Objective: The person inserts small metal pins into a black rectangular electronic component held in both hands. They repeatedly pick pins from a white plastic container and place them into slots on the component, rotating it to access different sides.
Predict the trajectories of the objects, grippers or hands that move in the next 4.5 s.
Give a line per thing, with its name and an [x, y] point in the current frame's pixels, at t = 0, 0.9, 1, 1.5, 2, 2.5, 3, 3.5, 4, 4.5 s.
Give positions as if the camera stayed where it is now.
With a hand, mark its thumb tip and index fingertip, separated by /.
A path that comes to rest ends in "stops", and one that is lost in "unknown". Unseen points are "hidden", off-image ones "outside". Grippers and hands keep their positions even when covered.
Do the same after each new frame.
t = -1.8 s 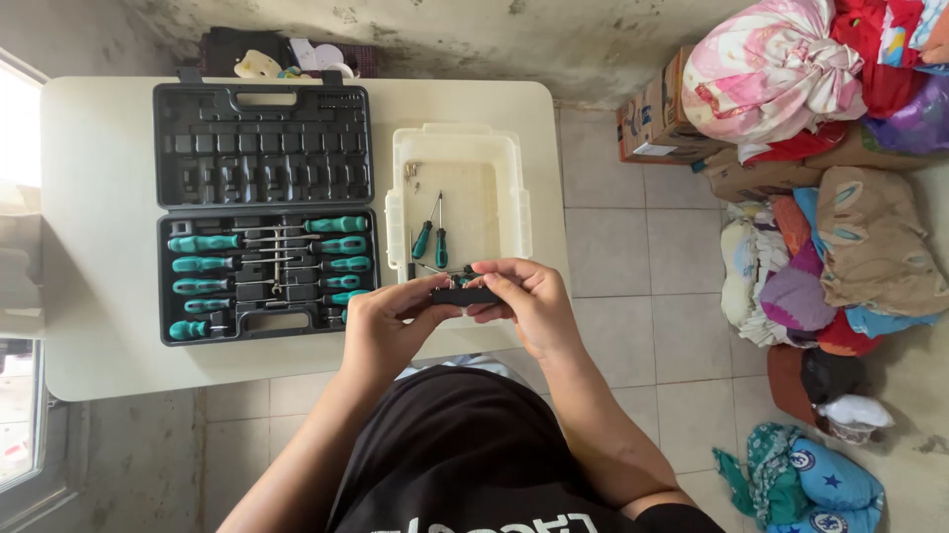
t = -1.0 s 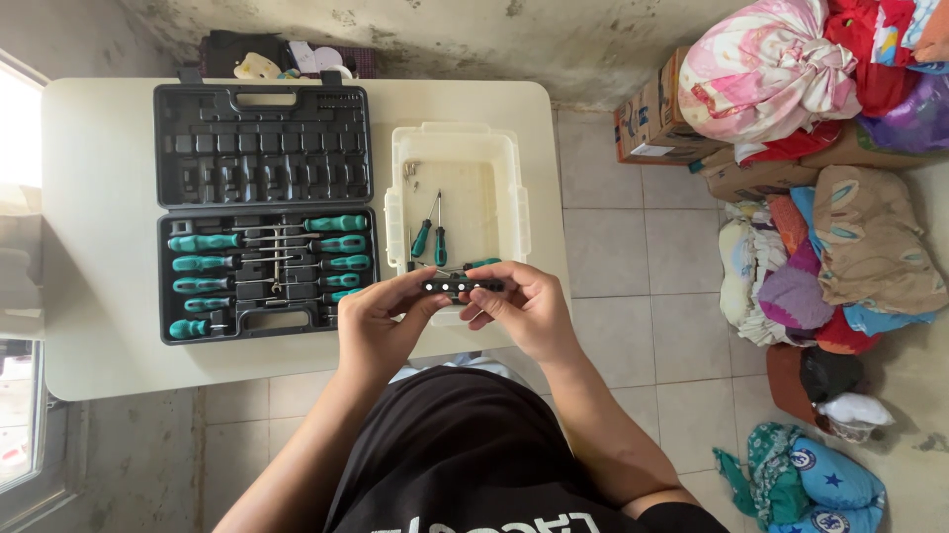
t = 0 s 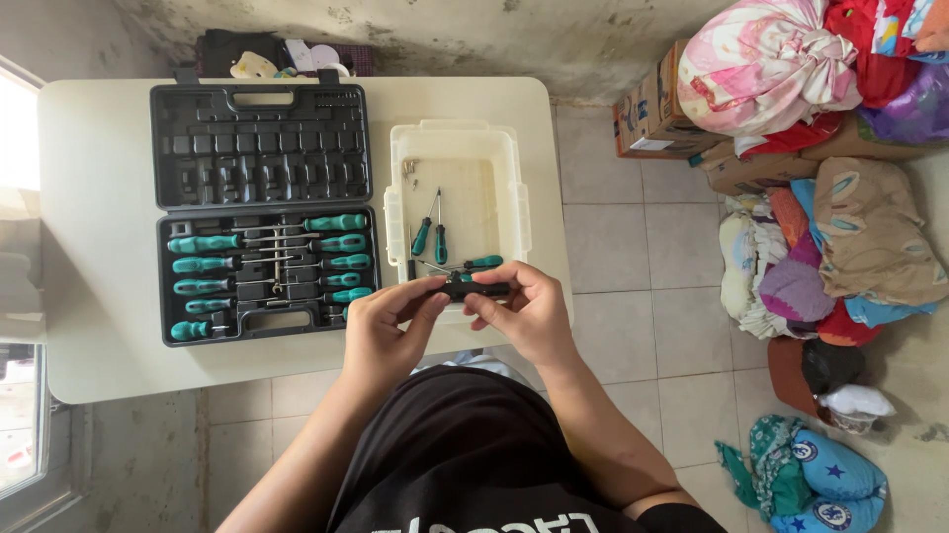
black rectangular bit holder: [469, 289] [470, 301] [471, 304] [469, 305] [456, 285] [462, 277] [499, 253] [499, 232] stops
left hand: [441, 299]/[441, 281] [451, 309]/[446, 291] [451, 307]/[448, 295] [457, 314]/[446, 296] [444, 292]/[433, 274] [440, 285]/[439, 270] [427, 238]/[430, 229] [429, 222]/[424, 203] [423, 219]/[415, 207] [421, 217]/[406, 208]
right hand: [471, 304]/[476, 282] [465, 314]/[485, 262] [465, 315]/[485, 266] [464, 315]/[482, 267] [483, 290]/[470, 242] [484, 272]/[469, 267] [518, 246]/[505, 243] [517, 227]/[502, 224] stops

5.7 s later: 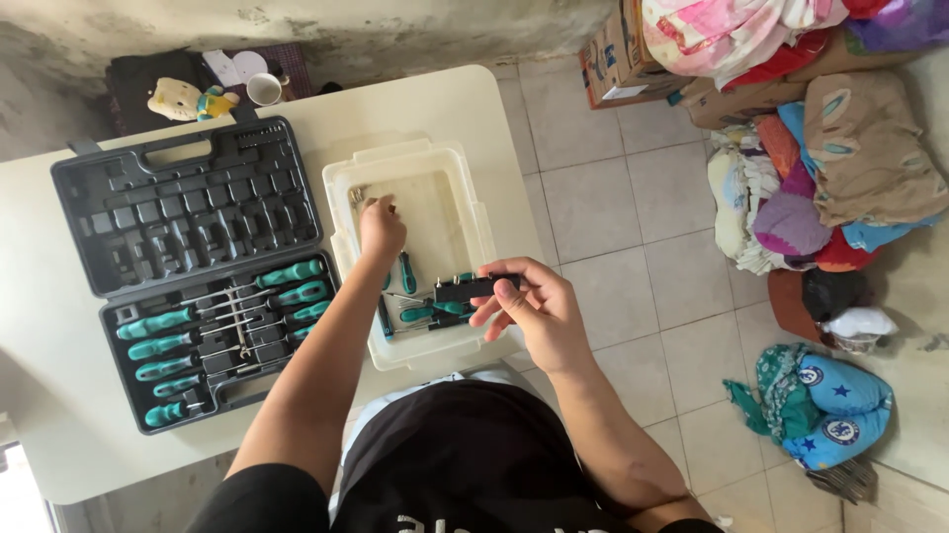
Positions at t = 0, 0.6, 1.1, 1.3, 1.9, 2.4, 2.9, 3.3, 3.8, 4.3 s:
black rectangular bit holder: [476, 287] [482, 299] [479, 321] [478, 333] [474, 347] [465, 350] [461, 355] [461, 358] [461, 366] [458, 370]
small metal bit: hidden hidden hidden [420, 340] [432, 386] [433, 381] [428, 391] [432, 392] stops
left hand: [392, 218]/[392, 199] [384, 246]/[400, 265] [390, 314]/[410, 320] [421, 345]/[417, 335] [447, 393]/[423, 410] [442, 380]/[430, 407] [444, 383]/[424, 410] [463, 396]/[404, 381] [457, 399]/[413, 363] [455, 403]/[413, 376]
right hand: [498, 282]/[482, 273] [502, 293]/[488, 284] [499, 315]/[483, 306] [500, 325]/[482, 316] [499, 343]/[479, 331] [488, 352]/[470, 332] [486, 354]/[467, 339] [489, 355]/[469, 340] [482, 362]/[465, 344] [482, 366]/[465, 348]

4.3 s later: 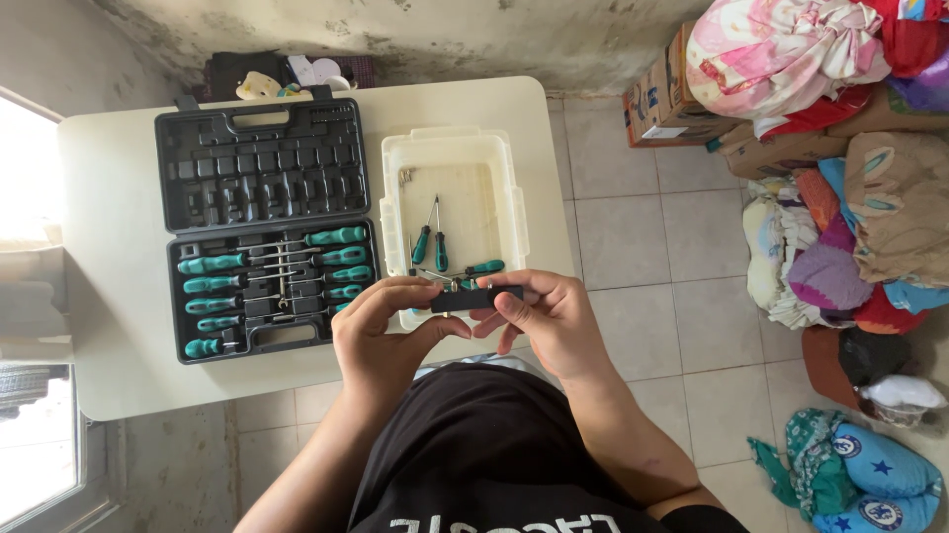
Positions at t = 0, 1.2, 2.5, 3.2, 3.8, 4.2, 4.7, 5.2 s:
black rectangular bit holder: [476, 298] [488, 311] [485, 337] [481, 327] [485, 298] [486, 295] [484, 265] [451, 265]
small metal bit: [446, 314] hidden hidden hidden [445, 286] [448, 286] [466, 305] [475, 300]
left hand: [470, 323]/[435, 290] [445, 315]/[448, 316] [444, 341]/[454, 331] [465, 347]/[442, 324] [456, 317]/[439, 272] [461, 321]/[440, 278] [473, 324]/[461, 306] [478, 313]/[469, 308]
right hand: [498, 298]/[484, 285] [506, 317]/[496, 298] [501, 344]/[492, 321] [499, 327]/[489, 302] [502, 300]/[494, 279] [506, 294]/[496, 277] [510, 266]/[492, 252] [491, 272]/[463, 255]

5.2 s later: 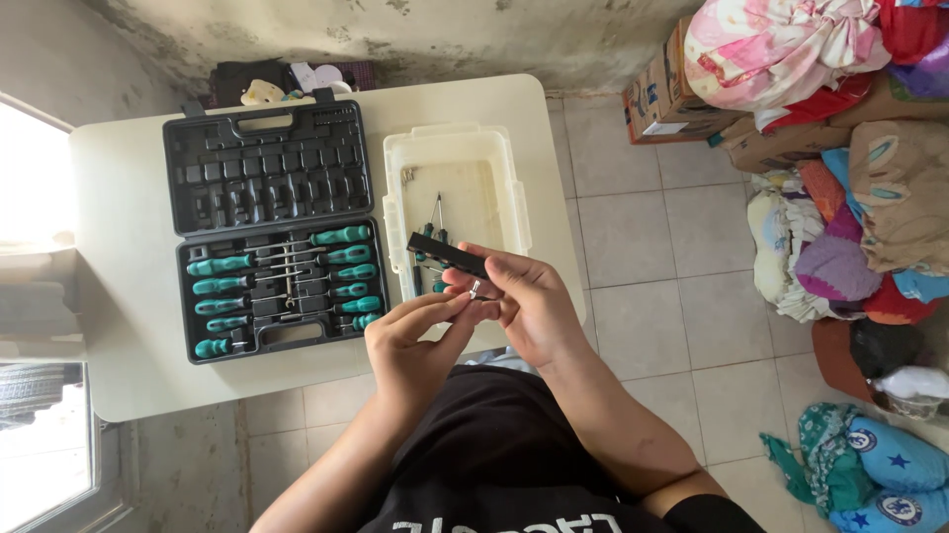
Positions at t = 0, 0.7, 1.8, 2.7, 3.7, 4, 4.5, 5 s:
black rectangular bit holder: [451, 256] [436, 269] [441, 303] [434, 319] [449, 311] stops
left hand: [478, 302]/[469, 297] [468, 301]/[454, 300] [479, 312]/[430, 276] [450, 326]/[433, 329] [461, 317]/[446, 318] [460, 317]/[444, 309] stops
right hand: [489, 262]/[463, 247] [467, 275]/[445, 253] [478, 315]/[465, 268] [472, 330]/[467, 289] [464, 341]/[463, 287] [466, 334]/[472, 295] [467, 316]/[472, 292] [462, 310]/[473, 284]

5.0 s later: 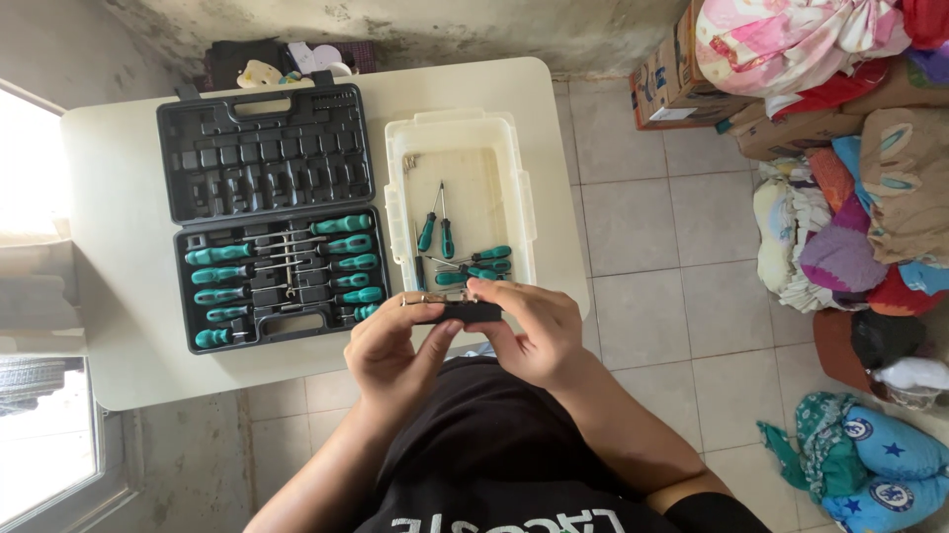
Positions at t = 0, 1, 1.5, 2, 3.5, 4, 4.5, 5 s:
black rectangular bit holder: [452, 312] [453, 333] [458, 326] [454, 314] [455, 318] [456, 316] [460, 304] [462, 303]
left hand: [458, 323]/[440, 311] [453, 340]/[451, 348] [463, 338]/[450, 324] [460, 324]/[446, 308] [464, 332]/[454, 291] [463, 330]/[455, 286] [454, 314]/[459, 285] [456, 314]/[465, 292]
right hand: [463, 312]/[475, 286] [469, 336]/[475, 316] [461, 336]/[467, 302] [470, 327]/[476, 283] [474, 323]/[470, 281] [475, 325]/[479, 263] [485, 317]/[473, 265] [485, 316]/[475, 270]

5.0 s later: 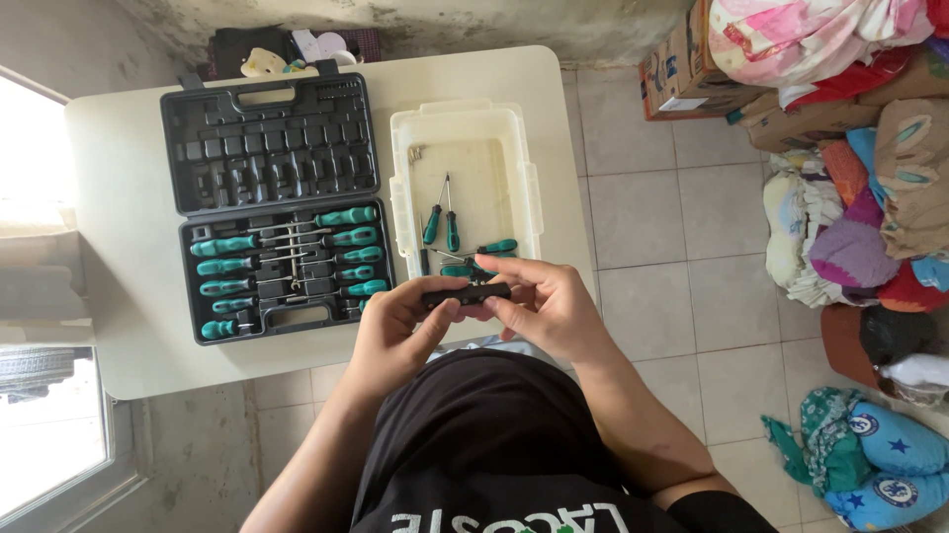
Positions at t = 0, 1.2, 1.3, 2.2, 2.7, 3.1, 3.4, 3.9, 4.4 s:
black rectangular bit holder: [466, 295] [469, 294] [468, 296] [454, 288] [432, 278] [408, 264] [398, 260] [386, 254] [385, 256]
left hand: [460, 306]/[469, 283] [451, 305]/[475, 281] [452, 305]/[468, 278] [453, 297]/[446, 273] [424, 285]/[410, 261] [403, 273]/[389, 252] [392, 269]/[378, 248] [382, 262]/[368, 242] [380, 265]/[370, 248]
right hand: [489, 307]/[479, 261] [488, 305]/[482, 263] [487, 308]/[481, 265] [478, 300]/[493, 285] [475, 274]/[479, 271] [462, 221]/[460, 214] [438, 198]/[435, 190] [425, 163]/[425, 158] [422, 156]/[418, 155]

